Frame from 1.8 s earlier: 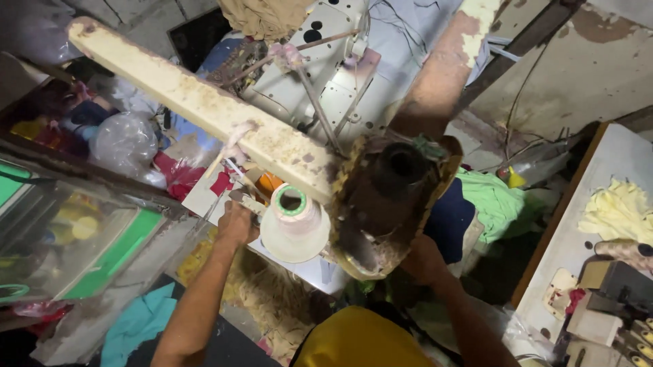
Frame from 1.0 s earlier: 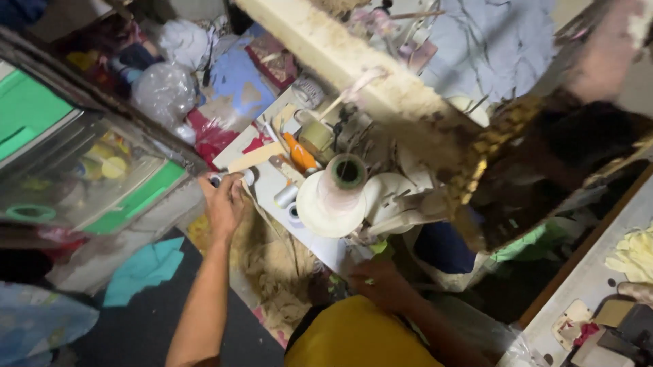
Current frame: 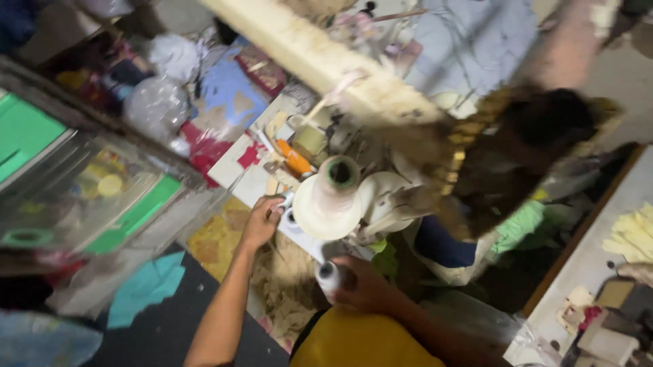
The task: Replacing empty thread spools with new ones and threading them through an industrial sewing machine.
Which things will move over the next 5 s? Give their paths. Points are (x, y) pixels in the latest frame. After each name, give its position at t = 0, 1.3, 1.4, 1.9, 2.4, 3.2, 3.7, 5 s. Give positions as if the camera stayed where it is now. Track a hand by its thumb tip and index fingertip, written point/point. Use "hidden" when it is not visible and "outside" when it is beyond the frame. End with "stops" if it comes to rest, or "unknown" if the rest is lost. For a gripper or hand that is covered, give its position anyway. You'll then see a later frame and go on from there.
white thread spool with dark core: (330, 278) (479, 88) stops
white thread spool with yellow and orange top: (286, 202) (433, 243) (450, 247) (446, 154) (469, 117) (460, 126) (443, 137) (467, 164)
right hand: (331, 292)/(334, 258) (471, 104)/(477, 79) (472, 106)/(479, 80) (511, 95)/(518, 77) (499, 118)/(490, 105) (508, 138)/(506, 143) (487, 138)/(488, 139) (533, 147)/(520, 154)

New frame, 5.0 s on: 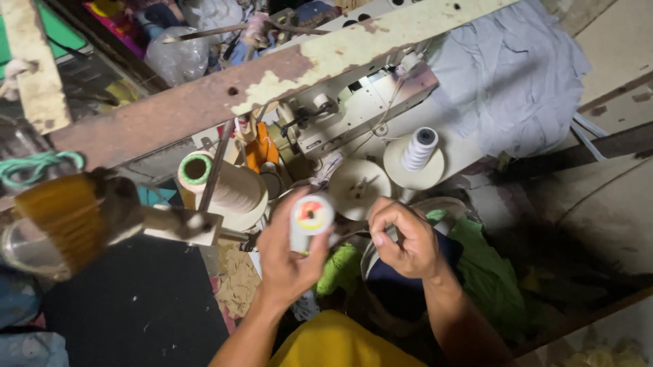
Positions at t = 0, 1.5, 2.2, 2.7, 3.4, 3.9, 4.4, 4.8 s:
white thread spool with yellow and orange top: (311, 220) (297, 227) hidden hidden hidden hidden hidden hidden
left hand: (327, 226)/(309, 194) (287, 251)/(293, 254) (323, 211)/(328, 209) (337, 210)/(335, 210) (340, 199)/(341, 202) (326, 191)/(330, 197) (326, 197)/(331, 203) (333, 196)/(337, 200)
right hand: (373, 233)/(372, 235) (299, 193)/(283, 156) (333, 215)/(334, 217) (363, 202)/(356, 201) (359, 194)/(352, 190) (335, 201)/(340, 176) (351, 194)/(345, 190) (345, 201)/(338, 197)

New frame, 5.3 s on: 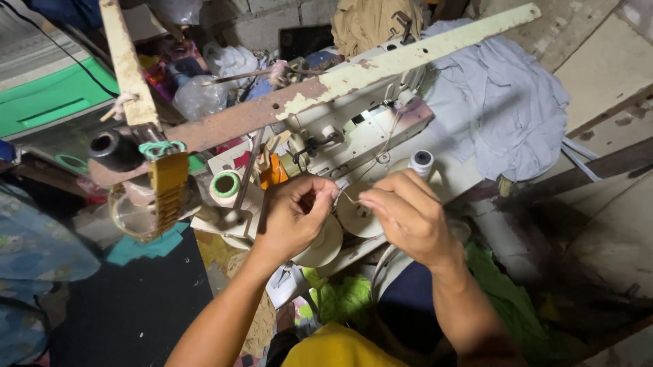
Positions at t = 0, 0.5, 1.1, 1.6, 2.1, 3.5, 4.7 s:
white thread spool with dark core: (420, 164) (420, 164) (420, 164) (420, 164) (420, 164) (418, 169) (422, 185)
left hand: (333, 192)/(338, 195) (336, 189)/(342, 194) (339, 179)/(343, 178) (337, 176)/(342, 178) (347, 188)/(350, 192) (320, 244)/(318, 231) (350, 311)/(351, 296)
right hand: (366, 195)/(361, 197) (345, 185)/(343, 187) (344, 185)/(342, 184) (347, 180)/(342, 180) (362, 183)/(359, 187) (404, 181)/(429, 151) (422, 195)/(427, 162)

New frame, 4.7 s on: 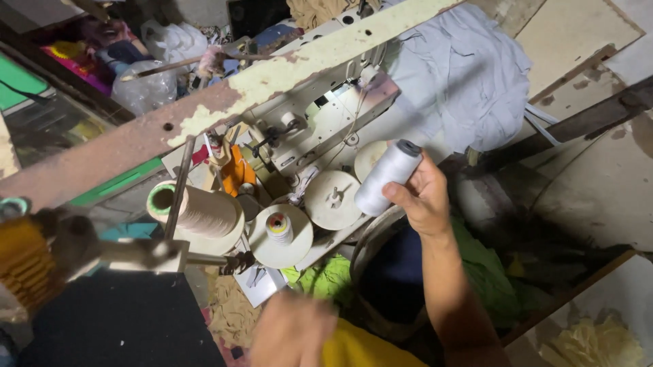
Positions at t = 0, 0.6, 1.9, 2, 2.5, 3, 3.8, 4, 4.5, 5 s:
white thread spool with dark core: (388, 177) (373, 168) (325, 202) (327, 186) (341, 193) (341, 201) stops
left hand: (321, 319)/(322, 302) (386, 188)/(378, 161) (342, 202)/(338, 188) (351, 201)/(335, 176) (347, 207)/(339, 176) (349, 213)/(357, 208) (356, 148)/(357, 154) (354, 151)/(351, 156) (365, 158)/(365, 160) (362, 146)/(364, 150)
right hand: (389, 187)/(393, 148) (409, 184)/(376, 176) (424, 193)/(417, 192) (428, 191)/(422, 189) (414, 206)/(409, 206) (356, 189)/(350, 192) (374, 160)/(363, 163) (401, 150)/(368, 149) (386, 167)/(381, 158) (381, 145)/(379, 145)

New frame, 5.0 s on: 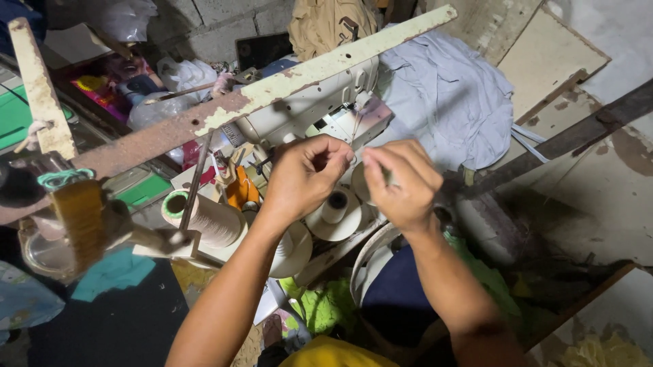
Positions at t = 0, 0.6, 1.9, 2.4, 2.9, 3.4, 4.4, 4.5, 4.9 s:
left hand: (350, 153)/(352, 157) (341, 158)/(348, 156) (331, 151)/(335, 154) (336, 159)/(347, 154) (337, 151)/(343, 150) (334, 144)/(333, 144) (337, 165)/(341, 164) (331, 157)/(336, 156) (324, 154)/(332, 155)
right hand: (367, 152)/(365, 152) (355, 152)/(349, 156) (367, 136)/(366, 138) (352, 150)/(350, 149) (351, 132)/(351, 143) (356, 142)/(346, 152) (350, 147)/(346, 150) (355, 147)/(351, 150) (383, 170)/(379, 183)

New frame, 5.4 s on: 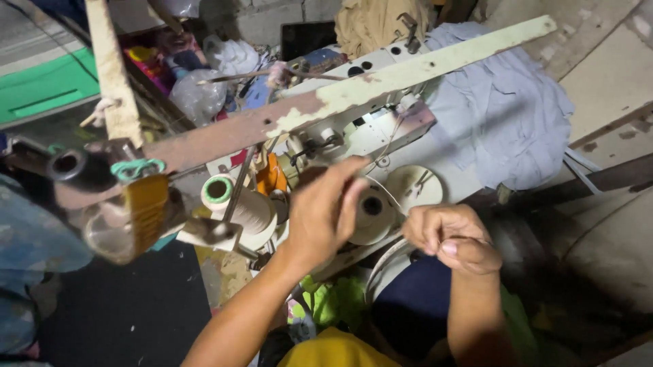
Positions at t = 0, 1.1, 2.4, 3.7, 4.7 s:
large beige thread cone with green core: (237, 202) (237, 202) (237, 202) (237, 202) (165, 222)
left hand: (363, 187)/(371, 172) (155, 214)/(155, 220) (101, 250)/(106, 263) (142, 163)/(144, 150) (135, 245)/(139, 191)
right hand: (442, 253)/(434, 252) (131, 291)/(133, 286) (79, 265)/(135, 231) (179, 253)/(181, 240) (190, 305)/(179, 306)

